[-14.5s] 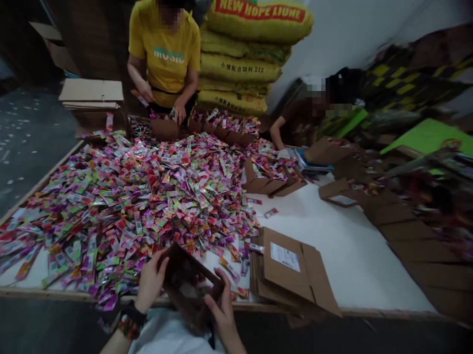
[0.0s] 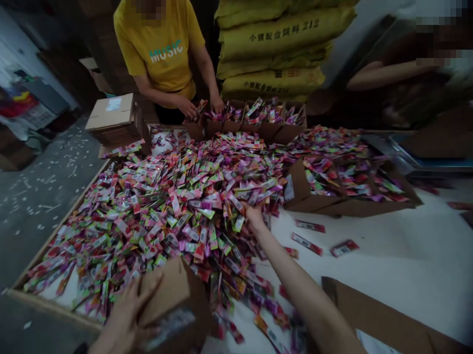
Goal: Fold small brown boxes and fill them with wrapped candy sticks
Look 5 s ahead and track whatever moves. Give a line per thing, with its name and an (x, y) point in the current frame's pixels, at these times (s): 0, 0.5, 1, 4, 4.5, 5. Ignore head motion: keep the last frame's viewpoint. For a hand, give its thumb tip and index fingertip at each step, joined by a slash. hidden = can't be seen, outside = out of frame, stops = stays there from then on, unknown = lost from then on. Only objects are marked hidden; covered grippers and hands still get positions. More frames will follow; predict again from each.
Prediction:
small brown cardboard box: (174, 307) (144, 300) (151, 316) hidden hidden (148, 267)
handful of wrapped candy sticks: hidden hidden hidden (150, 198) (150, 198) (134, 197)
left hand: (154, 325)/(157, 279) (117, 319)/(148, 298) (127, 333)/(148, 319) unknown

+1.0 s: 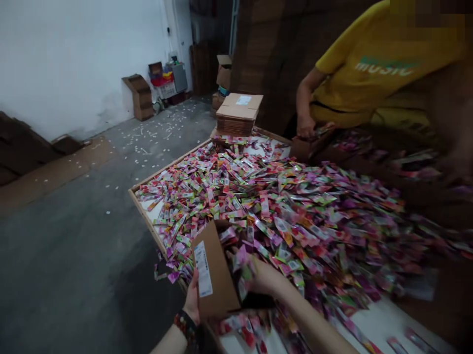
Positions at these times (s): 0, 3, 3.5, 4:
small brown cardboard box: (220, 272) hidden hidden (220, 236)

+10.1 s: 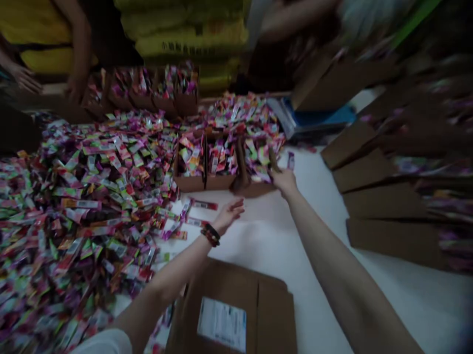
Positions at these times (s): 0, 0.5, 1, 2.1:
small brown cardboard box: (257, 166) (262, 157) stops
small brown cardboard box: (238, 313) (228, 314) outside outside
left hand: (242, 209)/(242, 202) (205, 316)/(198, 282) outside outside

